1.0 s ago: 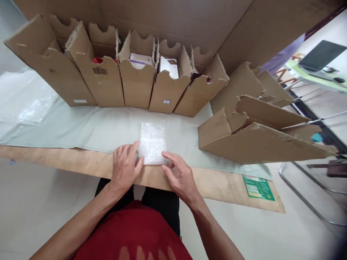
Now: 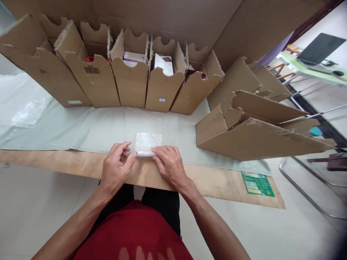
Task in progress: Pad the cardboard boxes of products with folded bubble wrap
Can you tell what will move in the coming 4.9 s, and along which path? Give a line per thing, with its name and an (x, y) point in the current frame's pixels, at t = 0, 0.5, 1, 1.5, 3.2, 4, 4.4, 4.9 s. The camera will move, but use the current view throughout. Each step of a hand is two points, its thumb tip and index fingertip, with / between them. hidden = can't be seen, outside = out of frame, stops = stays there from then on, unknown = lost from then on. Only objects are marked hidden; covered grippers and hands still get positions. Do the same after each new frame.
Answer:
bubble wrap sheet: (147, 145) (150, 171) (212, 185) (287, 112) (216, 120) stops
cardboard box with red and yellow snack bag: (255, 130) (255, 130) (255, 130) (255, 130) (257, 140) (185, 154) (187, 137) (215, 139)
left hand: (134, 152)/(132, 144) (147, 171)/(146, 153) (185, 169)/(199, 147) (236, 132)/(246, 138) unknown
right hand: (154, 156)/(149, 152) (160, 169)/(159, 155) (227, 183)/(230, 185) (313, 113)/(307, 112) (262, 159)/(257, 152) (200, 177)/(201, 162) (208, 148)/(216, 136) (230, 144)/(225, 135)

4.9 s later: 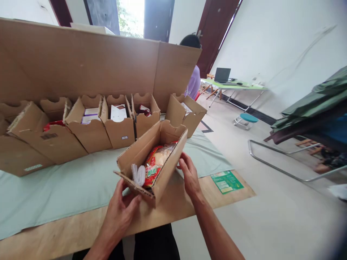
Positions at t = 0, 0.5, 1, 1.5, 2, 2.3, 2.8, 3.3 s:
cardboard box with red and yellow snack bag: (155, 162) (171, 142) (182, 142) (178, 129) (167, 114) stops
cardboard box with dark red and white pouch: (145, 114) (145, 114) (145, 114) (145, 114) (145, 114) (145, 114) (146, 124) (188, 170)
left hand: (140, 190)/(133, 178) (160, 166)/(154, 154) (174, 179)/(163, 158) (168, 163)/(160, 145) (160, 169)/(164, 159) (159, 169)/(165, 162) (139, 157)/(132, 146) (144, 180)/(133, 158)
right hand: (180, 158)/(178, 150) (184, 139)/(178, 133) (192, 143)/(181, 137) (186, 148)/(184, 145) (168, 144)/(167, 136) (164, 133)/(162, 124) (160, 130)/(157, 130) (233, 190)/(229, 172)

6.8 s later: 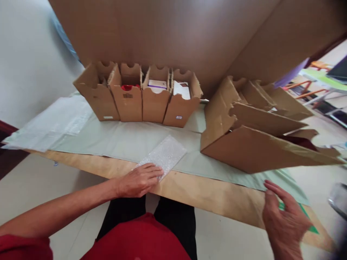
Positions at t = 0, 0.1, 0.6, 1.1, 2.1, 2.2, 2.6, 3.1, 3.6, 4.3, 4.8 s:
bubble wrap sheet: (163, 156) (162, 163) (161, 166) (170, 177) (170, 170) (169, 169) (168, 169) (165, 170) (168, 167) (166, 163) (168, 168)
left hand: (151, 183)/(159, 188) (149, 192)/(159, 194) (143, 166)/(142, 169) (141, 167)/(154, 157) (163, 168)/(166, 157) (168, 167)/(171, 154) (148, 179)/(155, 162) (140, 188)/(152, 167) (142, 167)/(142, 165) (145, 159)/(145, 150) (145, 157)/(146, 147)
right hand: (270, 187)/(261, 180) (256, 191)/(249, 184) (183, 159)/(182, 160) (206, 183)/(194, 178) (183, 172)/(182, 160) (178, 167)/(176, 154) (195, 195)/(190, 177) (191, 197)/(184, 189) (201, 185)/(194, 182) (192, 169)/(193, 157) (193, 173)/(193, 174)

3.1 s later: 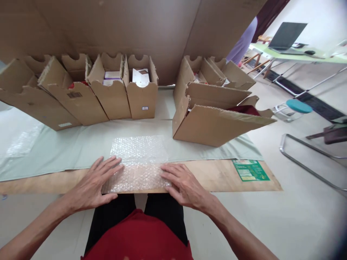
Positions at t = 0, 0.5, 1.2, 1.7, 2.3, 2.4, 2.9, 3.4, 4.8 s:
bubble wrap sheet: (139, 165) (138, 161) (140, 157) (141, 162) (148, 163) (148, 162) (145, 152) (144, 151) (144, 158)
left hand: (116, 191)/(124, 166) (111, 169)/(115, 167) (116, 159)/(115, 150) (115, 158)/(116, 146) (136, 154)/(145, 143) (134, 181)/(149, 168) (136, 164)/(138, 156) (137, 169)/(140, 161) (133, 163)/(130, 154)
right hand: (166, 183)/(159, 177) (169, 170)/(165, 169) (166, 156)/(165, 144) (166, 160)/(166, 160) (159, 177)/(155, 168) (158, 176)/(155, 172) (161, 163)/(166, 146) (154, 158)/(154, 144) (151, 160)/(147, 157)

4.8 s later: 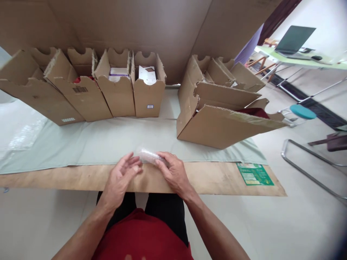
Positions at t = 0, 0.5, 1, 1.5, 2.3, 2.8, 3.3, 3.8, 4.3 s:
cardboard box with dark red and white pouch: (223, 119) (223, 119) (223, 119) (223, 119) (223, 119) (223, 119) (224, 124) (156, 143) (178, 159)
bubble wrap sheet: (148, 157) (170, 181) (329, 104) (252, 113) (227, 127) (233, 123) stops
left hand: (138, 162)/(134, 152) (165, 183)/(164, 156) (205, 118)/(219, 97) (196, 133)/(209, 132) (194, 136)/(208, 136) (194, 126)/(207, 112) (212, 124)/(199, 110) (135, 156)/(131, 143) (143, 175)/(136, 156)
right hand: (156, 160)/(151, 156) (170, 184)/(167, 173) (320, 119)/(328, 111) (265, 115)/(261, 117) (251, 126)/(244, 129) (288, 118)/(279, 119) (258, 138)/(250, 128) (207, 153)/(202, 134) (220, 176)/(223, 154)

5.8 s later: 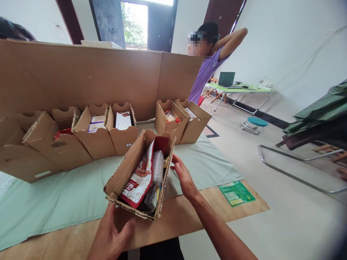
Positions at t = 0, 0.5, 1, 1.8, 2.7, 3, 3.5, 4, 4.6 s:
cardboard box with dark red and white pouch: (144, 176) (152, 161) (158, 151) (153, 140) (148, 123) stops
left hand: (132, 214)/(125, 197) (144, 192)/(139, 177) (146, 182)/(146, 170) (144, 168)/(138, 152) (141, 170)/(136, 154) (142, 171)/(137, 155) (126, 161)/(125, 157) (122, 160)/(120, 155) (120, 159)/(116, 153)

